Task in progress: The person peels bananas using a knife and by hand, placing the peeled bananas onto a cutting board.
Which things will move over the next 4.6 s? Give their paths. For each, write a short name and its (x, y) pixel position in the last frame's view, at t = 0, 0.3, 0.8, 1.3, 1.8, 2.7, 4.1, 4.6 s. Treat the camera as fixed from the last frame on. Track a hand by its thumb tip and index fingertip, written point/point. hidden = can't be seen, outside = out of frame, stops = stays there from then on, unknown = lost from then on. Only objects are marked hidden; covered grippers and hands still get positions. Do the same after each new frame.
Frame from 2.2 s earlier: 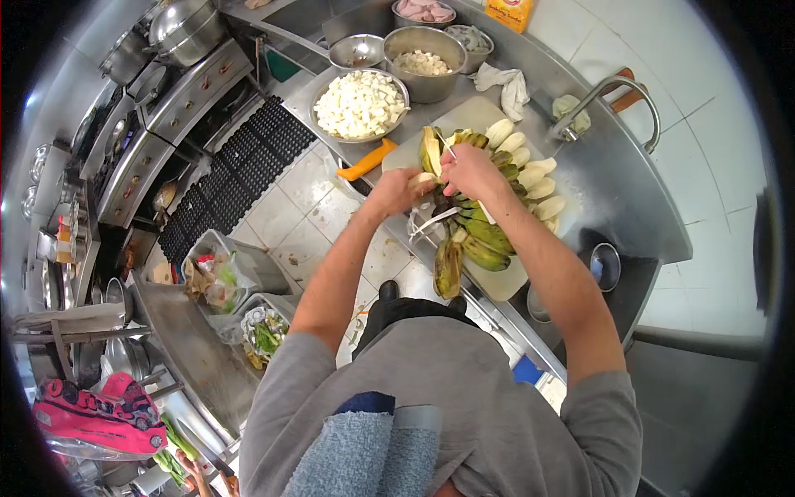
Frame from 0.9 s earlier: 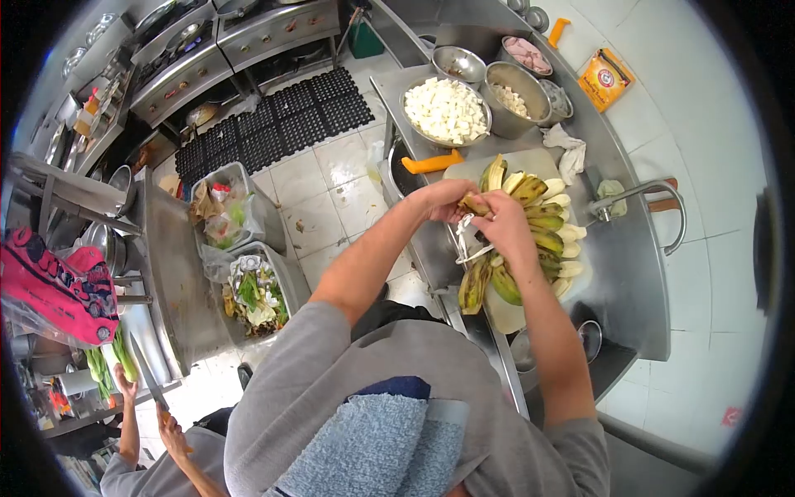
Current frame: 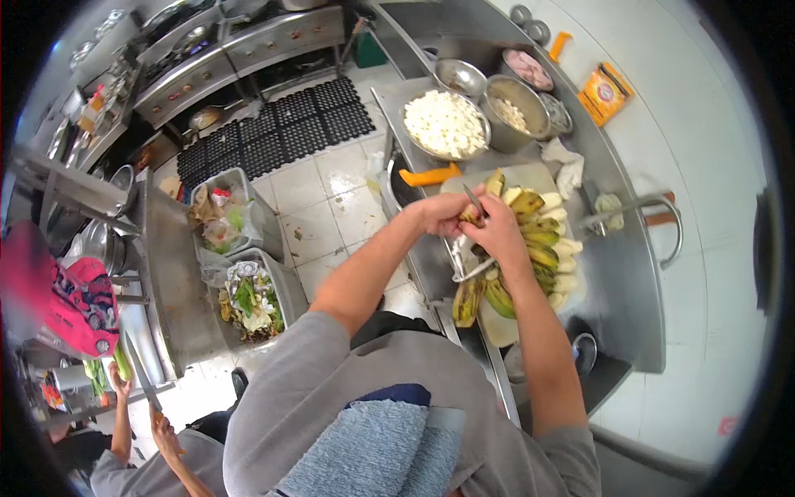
white-handled knife: (476, 203) (481, 203) (496, 195) (527, 196) (515, 205) (510, 211) (490, 217) (496, 220)
short banana: (470, 212) (472, 212) (489, 200) (516, 207) (510, 206) (489, 205) (496, 205) (499, 197)
left hand: (480, 195)/(482, 214) (481, 195)/(480, 218) (488, 196)/(493, 218) (510, 196)/(505, 206) (511, 192)/(510, 205) (487, 175)/(496, 189) (504, 189)/(506, 200) (512, 196)/(509, 205)
right hand: (469, 224)/(476, 206) (466, 221)/(474, 211) (484, 215)/(494, 208) (504, 211)/(516, 209) (502, 211)/(512, 210) (498, 220)/(505, 212) (492, 221)/(505, 217) (509, 225)/(507, 216)

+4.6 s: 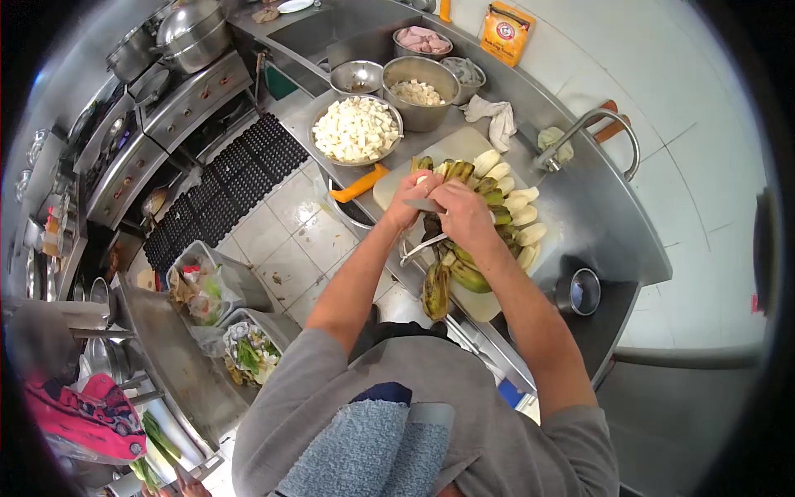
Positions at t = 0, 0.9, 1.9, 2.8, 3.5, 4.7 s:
white-handled knife: (426, 206) (488, 229) (556, 305) (531, 298) (534, 296) (547, 293)
bunch of green bananas tied with string: (470, 239) (470, 239) (470, 239) (458, 226) (456, 216) (459, 213)
short banana: (422, 183) (402, 162) (508, 186) stops
left hand: (437, 176)/(437, 185) (399, 138)/(399, 138) (438, 140)/(434, 138) (427, 208)/(427, 205) (450, 192)/(440, 174) (468, 284)/(489, 277)
right hand: (442, 206)/(435, 198) (498, 238)/(489, 219) (542, 307)/(541, 300) (517, 299)/(514, 291) (521, 301)/(519, 292) (542, 279)/(538, 273)

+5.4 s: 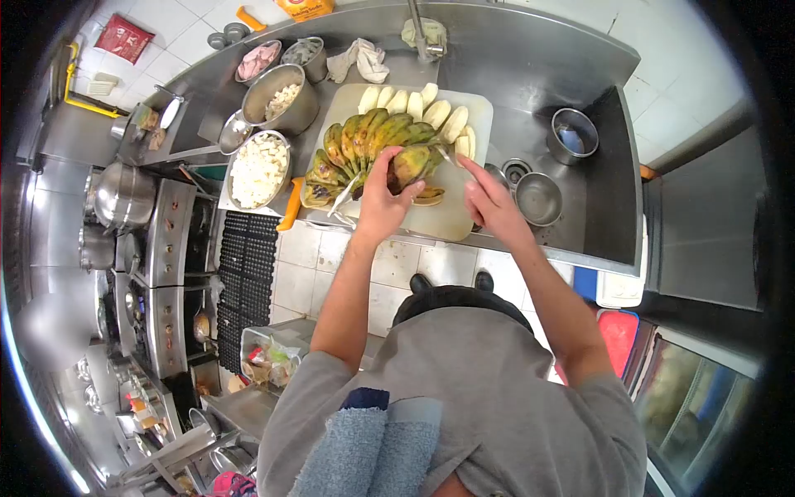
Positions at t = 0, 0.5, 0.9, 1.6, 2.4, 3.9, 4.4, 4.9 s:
white-handled knife: (457, 166) (436, 171) (459, 167) (426, 169) (452, 113) (392, 178) (394, 185) (428, 227)
short banana: (409, 165) (410, 174) (413, 180) (411, 201) (413, 227) (379, 185) (372, 182) (367, 195)
left hand: (421, 185)/(403, 151) (422, 195)/(404, 159) (422, 203)/(408, 167) (430, 204)/(407, 186) (426, 231)/(408, 210) (389, 176)/(384, 175) (371, 171)/(373, 173) (365, 185)/(367, 187)
right hand: (469, 185)/(457, 165) (443, 175)/(433, 154) (451, 188)/(447, 166) (421, 196)/(414, 183) (425, 126)/(425, 124) (400, 192)/(405, 177) (399, 194)/(396, 183) (434, 216)/(433, 210)

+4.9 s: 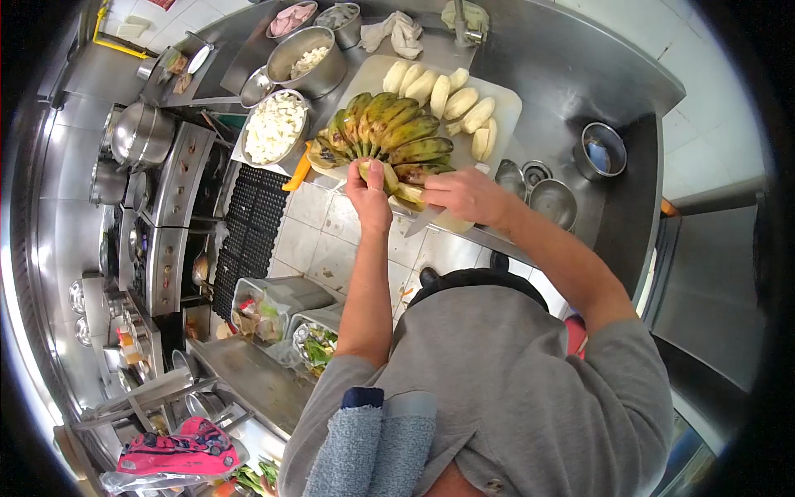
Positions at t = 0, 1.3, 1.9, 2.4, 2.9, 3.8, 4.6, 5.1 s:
white-handled knife: (427, 215) (376, 203) (375, 205) (358, 210) (339, 185) (385, 183) (361, 215) (357, 218)
short banana: (373, 171) (389, 211) (376, 217) (372, 219) (369, 211) (377, 201) (371, 208) (369, 209)
left hand: (372, 161)/(374, 162) (404, 213)/(373, 192) (390, 222)/(363, 194) (384, 227)/(361, 197) (378, 229)/(358, 194) (385, 217)/(366, 191) (377, 216)/(374, 182) (377, 209)/(373, 188)
right hand: (436, 205)/(436, 199) (396, 195)/(377, 195) (393, 203)/(382, 197) (379, 202)/(365, 199) (367, 195)/(361, 191) (391, 202)/(376, 185) (371, 226)/(351, 212) (362, 233)/(350, 213)

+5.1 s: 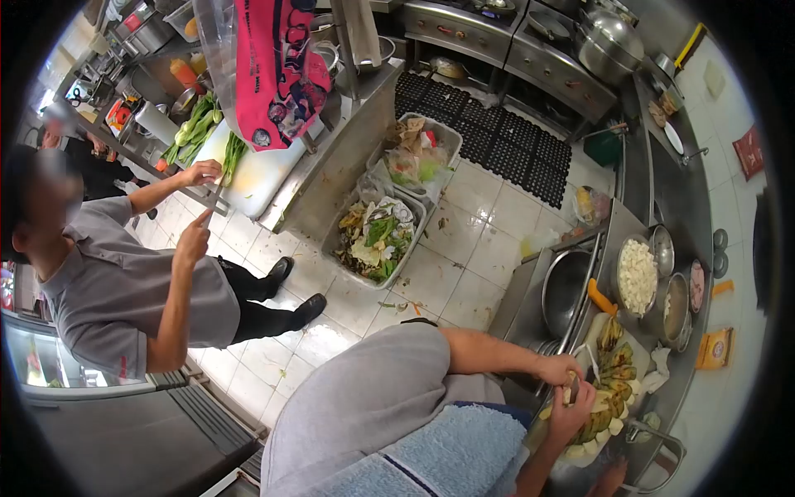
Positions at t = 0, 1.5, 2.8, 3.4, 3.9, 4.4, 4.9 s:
white-handled knife: (574, 390) hidden hidden (582, 482) (611, 448) (620, 477) (594, 441)
short banana: (570, 388) (564, 411) (563, 412) (575, 463) (596, 438) (606, 446) (606, 446)
short banana: hidden (577, 427) (577, 427) (577, 427) (577, 427) (580, 434) (603, 419)
left hand: (563, 385)/(578, 382) (573, 398)/(573, 395) (564, 398)/(568, 394) (563, 411)/(573, 394) (573, 428)/(582, 425) (568, 435)/(590, 436) (594, 428)/(616, 418)
right hand: (561, 389)/(578, 384) (564, 412)/(577, 411) (561, 411)/(568, 411) (580, 469)/(584, 459) (609, 442)/(603, 446) (637, 466)/(624, 459) (583, 451)/(598, 441)

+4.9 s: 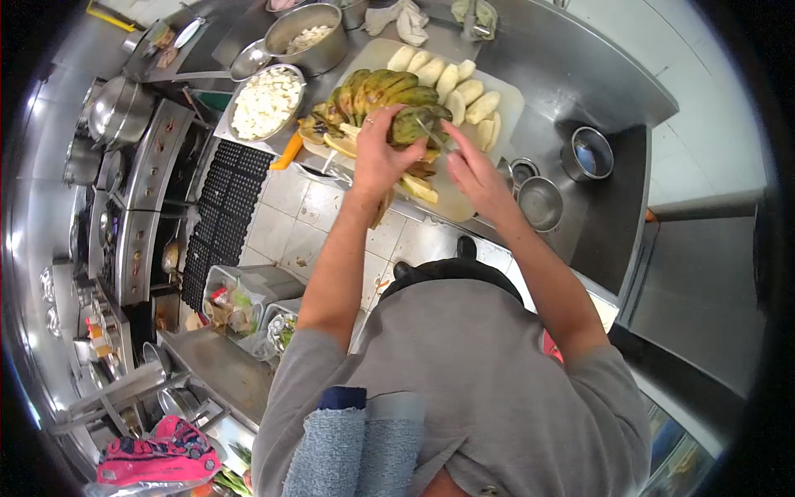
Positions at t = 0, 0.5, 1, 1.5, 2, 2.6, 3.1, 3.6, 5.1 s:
white-handled knife: (437, 140) (430, 132) (414, 125) (439, 137) (432, 138) (420, 123) (474, 83) (231, 289) (436, 191)
short banana: (410, 128) (404, 126) (404, 138) (409, 145) (408, 154) (398, 163) (388, 190) (392, 157) (427, 145)
green tip of banana peel: hidden hidden hidden hidden hidden (409, 143) (447, 84) (224, 324) hidden
left hand: (422, 141)/(404, 109) (417, 142)/(399, 109) (419, 153)/(402, 122) (421, 161)/(407, 128) (419, 155)/(399, 136) (408, 169)/(393, 136) (407, 191)/(388, 177) (410, 184)/(398, 159) (432, 157)/(436, 131)
right hand: (451, 159)/(443, 129) (441, 146)/(435, 109) (427, 141)/(426, 113) (421, 153)/(421, 130) (416, 159)/(415, 140) (404, 141)/(409, 142) (448, 77)/(445, 93) (226, 313)/(224, 290) (431, 203)/(432, 190)

